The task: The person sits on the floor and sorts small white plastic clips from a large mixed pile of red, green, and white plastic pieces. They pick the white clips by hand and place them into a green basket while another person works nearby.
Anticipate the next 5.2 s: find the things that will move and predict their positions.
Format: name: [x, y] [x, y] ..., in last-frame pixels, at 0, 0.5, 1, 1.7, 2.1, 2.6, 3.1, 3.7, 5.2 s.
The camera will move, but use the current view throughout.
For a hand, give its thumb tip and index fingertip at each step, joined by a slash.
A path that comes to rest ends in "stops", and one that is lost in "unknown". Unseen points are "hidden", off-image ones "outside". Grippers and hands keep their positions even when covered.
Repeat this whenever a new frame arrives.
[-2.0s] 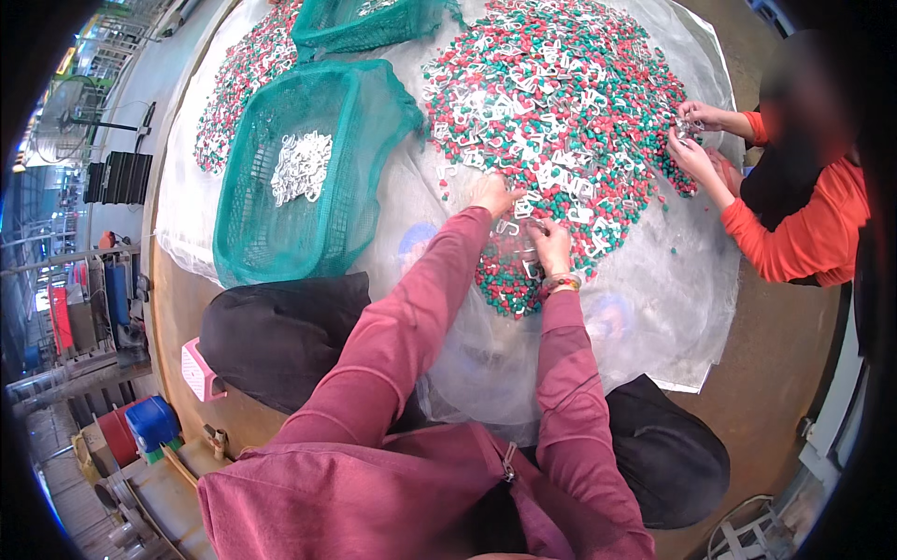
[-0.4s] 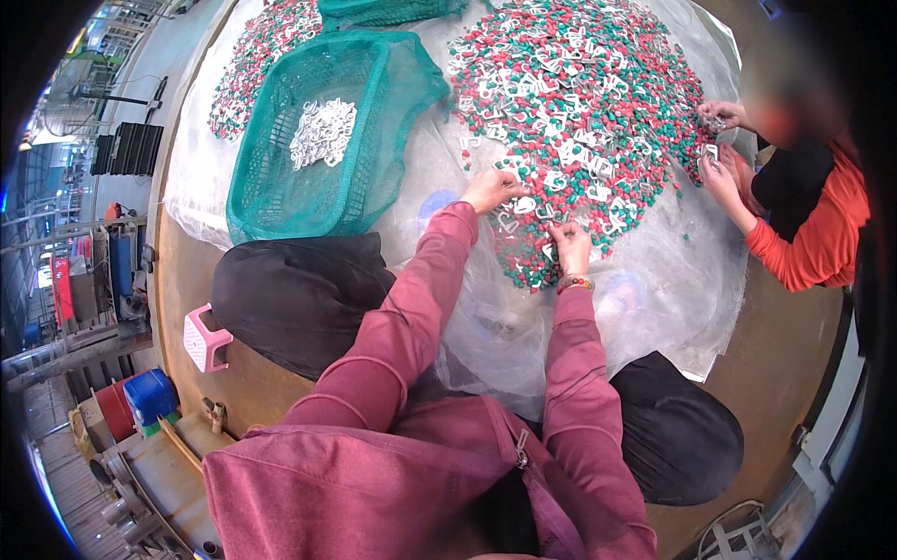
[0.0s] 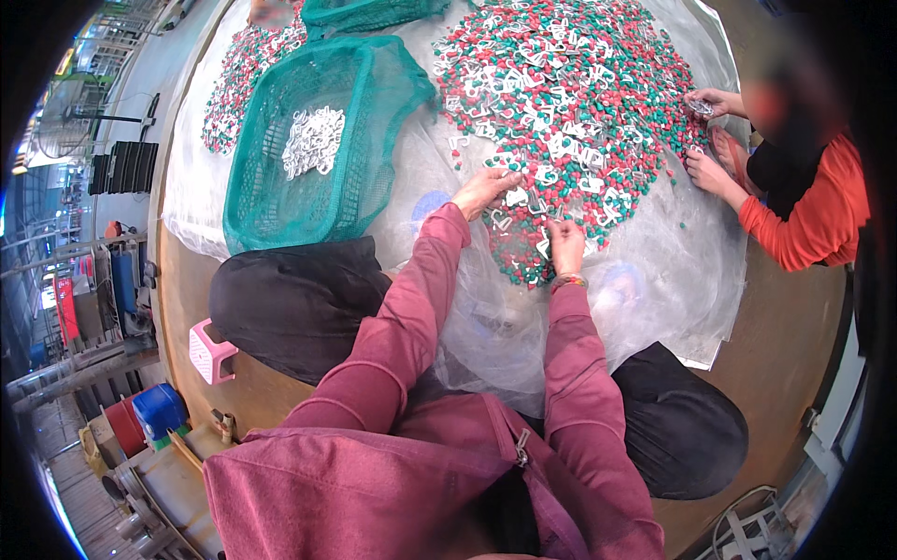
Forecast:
handful of white clips: [498, 185] [488, 212] [499, 179] [500, 200] [467, 190] [476, 215] [518, 207] [509, 178] [533, 211]
handful of white clips: [562, 231] [569, 240] [584, 221] [573, 225] [538, 239] [585, 219] [586, 223] [540, 266] [578, 241]
left hand: [519, 175]/[519, 184] [508, 211]/[484, 201] [506, 166]/[511, 167] [520, 201]/[505, 197] [480, 192]/[479, 187] [497, 225]/[482, 210] [531, 192]/[539, 185] [531, 172]/[525, 175] [544, 217]/[533, 208]
right hand: [549, 223]/[557, 231] [556, 228]/[557, 235] [591, 200]/[574, 188] [555, 215]/[560, 219] [518, 239]/[535, 220] [574, 207]/[583, 203] [584, 213]/[588, 207] [530, 270]/[511, 240] [570, 234]/[577, 218]

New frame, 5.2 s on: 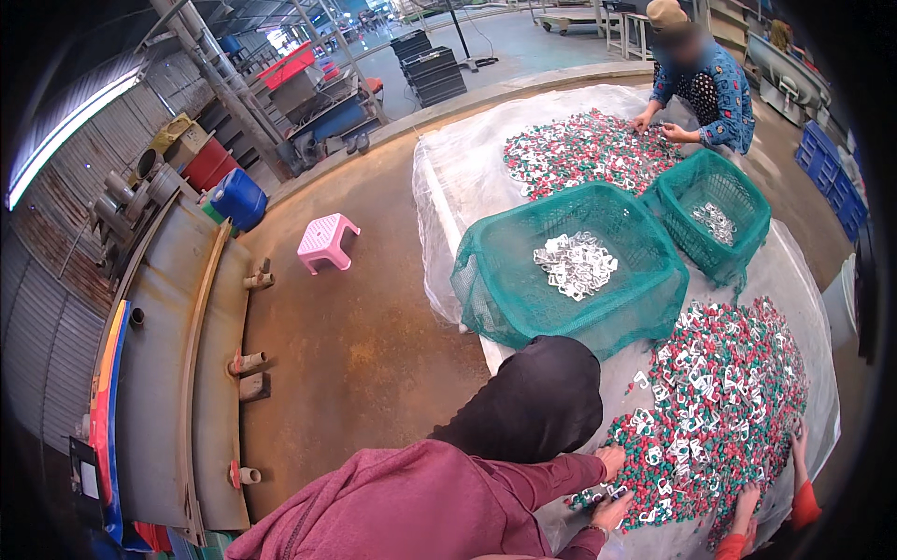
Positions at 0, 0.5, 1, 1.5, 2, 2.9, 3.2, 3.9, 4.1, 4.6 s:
handful of white clips: [614, 459] [641, 453] [661, 438] [644, 357] hidden hidden hidden hidden hidden hidden
handful of white clips: [611, 504] [655, 490] [665, 484] hidden hidden hidden hidden hidden hidden hidden
handful of white clips: hidden hidden hidden hidden hidden [607, 457] [644, 446] [639, 428] [648, 399] [626, 421]
left hand: [614, 470]/[615, 458] [640, 465]/[646, 453] [676, 438]/[663, 447] [638, 331]/[649, 337] [628, 472]/[629, 470] [604, 469]/[608, 461] [640, 452]/[649, 455] [650, 438]/[644, 435] [664, 385]/[663, 391] [625, 440]/[631, 421]
right hand: [613, 496]/[628, 491] [677, 477]/[671, 472] [680, 475]/[689, 464] [699, 451]/[708, 452] [601, 515]/[640, 522] [584, 504]/[601, 490] [608, 494]/[625, 485] [596, 483]/[616, 478] [598, 476]/[614, 471] [589, 478]/[598, 473]

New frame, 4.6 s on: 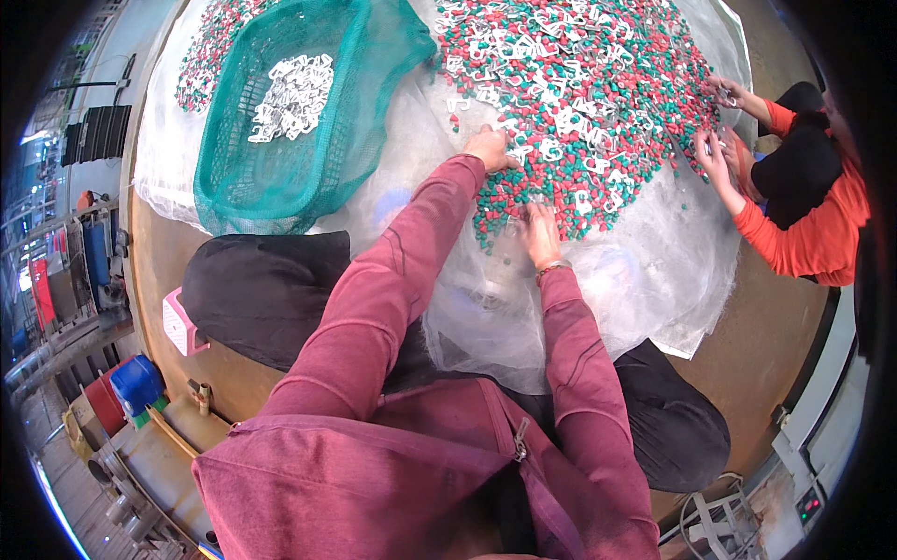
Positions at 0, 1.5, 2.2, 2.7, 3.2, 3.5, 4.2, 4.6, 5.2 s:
handful of white clips: [496, 146] [531, 228] [503, 155] [518, 154] [529, 145] [526, 160] [517, 159] [520, 155] [419, 87]
handful of white clips: hidden [585, 211] [623, 212] [599, 207] [618, 208] [618, 204] [600, 196] [614, 195] hidden
left hand: [515, 161]/[502, 141] [530, 241]/[541, 228] [514, 178]/[514, 149] [540, 128]/[527, 152] [548, 156]/[537, 129] [546, 170]/[532, 155] [501, 130]/[526, 123] [490, 125]/[529, 115] [375, 80]/[400, 51]
right hand: [524, 221]/[526, 210] [575, 203]/[593, 194] [634, 202]/[635, 196] [589, 196]/[604, 192] [639, 195]/[629, 181] [615, 180]/[612, 170] [591, 196]/[599, 188] [606, 188]/[609, 183] [582, 109]/[587, 84]

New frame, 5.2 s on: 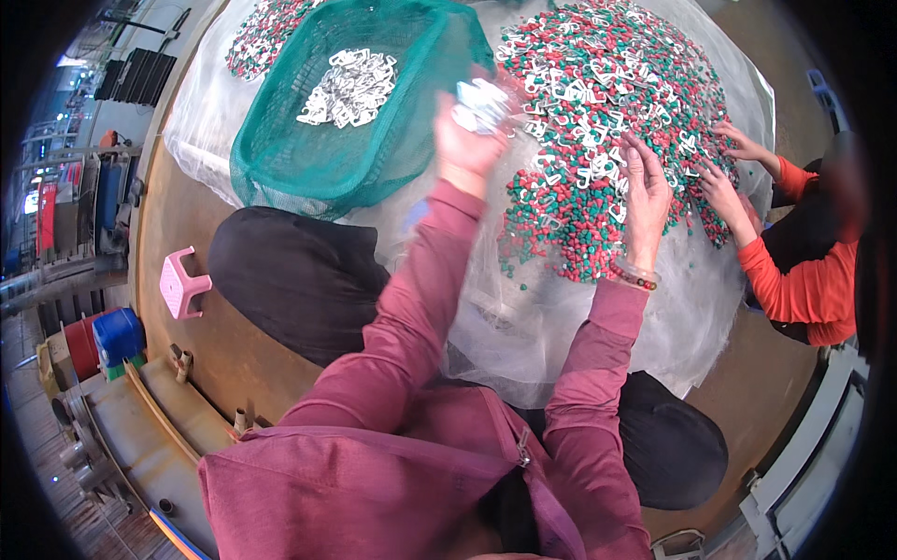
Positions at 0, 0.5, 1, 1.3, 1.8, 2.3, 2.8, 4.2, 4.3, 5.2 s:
handful of white clips: hidden hidden [540, 167] [525, 159] [524, 198] [538, 187] [527, 168] [542, 200] [533, 187] [545, 187]
left hand: [440, 90]/[473, 69] [545, 204]/[558, 179] [555, 184]/[556, 158] [536, 172]/[538, 165] [534, 212]/[527, 191] [555, 195]/[544, 183] [555, 150]/[552, 158] [558, 203]/[549, 201] [548, 196]/[542, 185] [562, 159]/[569, 174]
right hand: [623, 158]/[631, 136] [568, 230]/[577, 221] [619, 191]/[609, 186] [533, 225]/[546, 197] [587, 219]/[606, 200] [574, 222]/[579, 215] [584, 217]/[594, 214] [578, 214]/[572, 213] [595, 210]/[588, 205] [615, 224]/[605, 215]

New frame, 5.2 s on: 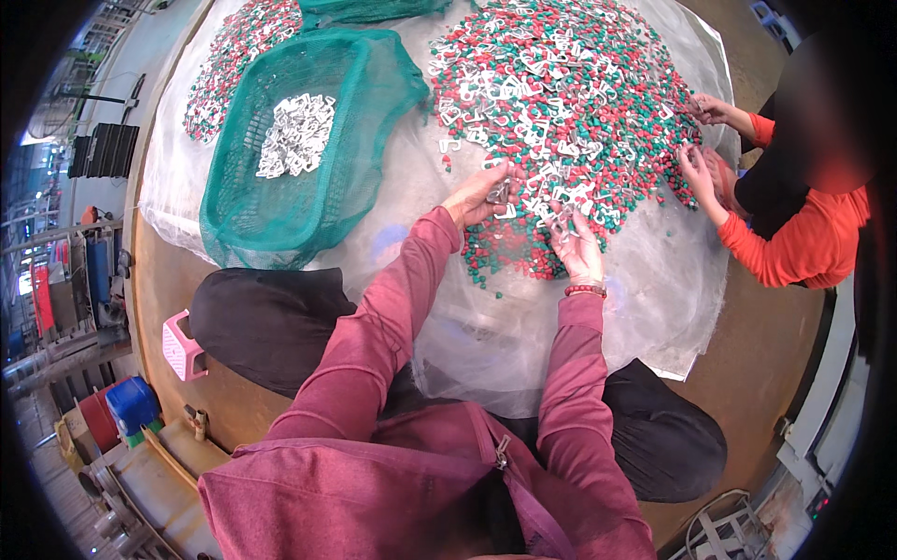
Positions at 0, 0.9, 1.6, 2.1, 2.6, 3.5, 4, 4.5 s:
handful of white clips: [498, 192] [522, 202] [511, 194] [505, 180] [485, 178] [311, 124] hidden hidden
handful of white clips: [563, 224] [595, 245] [556, 233] [540, 220] [564, 206] [588, 226] [558, 214] [570, 214]
left hand: [507, 161]/[519, 174] [539, 189]/[540, 193] [534, 195]/[534, 187] [529, 179]/[527, 174] [492, 163]/[502, 168] [303, 133]/[320, 110] [500, 219]/[512, 201] [442, 132]/[442, 122]
right hand: [578, 212]/[567, 205] [602, 236]/[600, 219] [563, 209]/[549, 207] [532, 198]/[533, 192] [570, 185]/[567, 178] [575, 228]/[597, 209] [547, 218]/[553, 199] [562, 193]/[561, 185]

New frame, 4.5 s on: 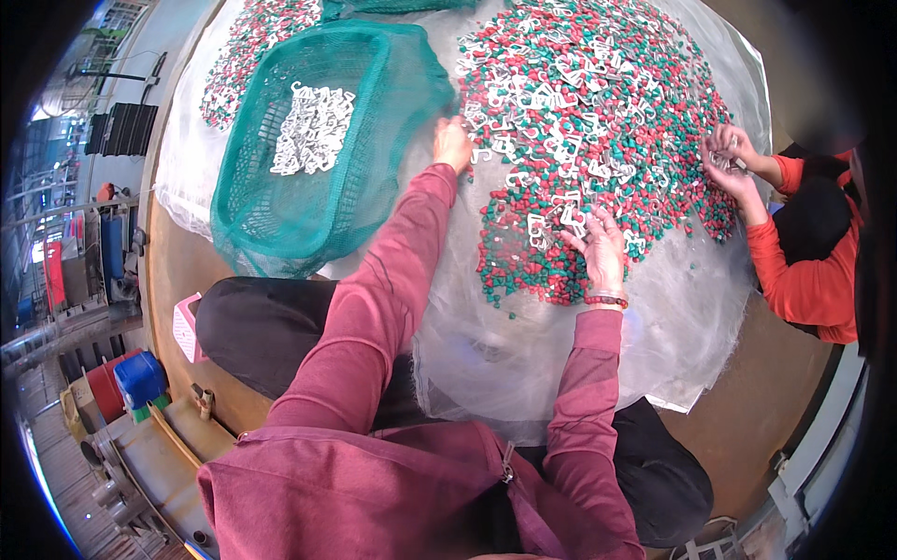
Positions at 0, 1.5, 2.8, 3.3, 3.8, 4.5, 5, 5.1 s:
white mesh sheet: [505, 322] [505, 322] [505, 322] [484, 310] [484, 308] [491, 306] [494, 337] [494, 337]
handful of white clips: [594, 238] [575, 240] [567, 214] [583, 233] [587, 238] [591, 250] [562, 250] [576, 252]
left hand: [467, 136]/[467, 126] [535, 211]/[539, 190] [449, 203]/[451, 197] [402, 193]/[397, 198] [400, 189]/[397, 186] [403, 185]/[402, 178] [500, 193]/[510, 199] [510, 194]/[521, 208]
right hand: [589, 216]/[588, 205] [573, 236]/[579, 213] [574, 205]/[563, 186] [597, 214]/[583, 207] [603, 223]/[592, 210] [601, 233]/[593, 212] [548, 237]/[553, 236] [576, 235]/[577, 231]

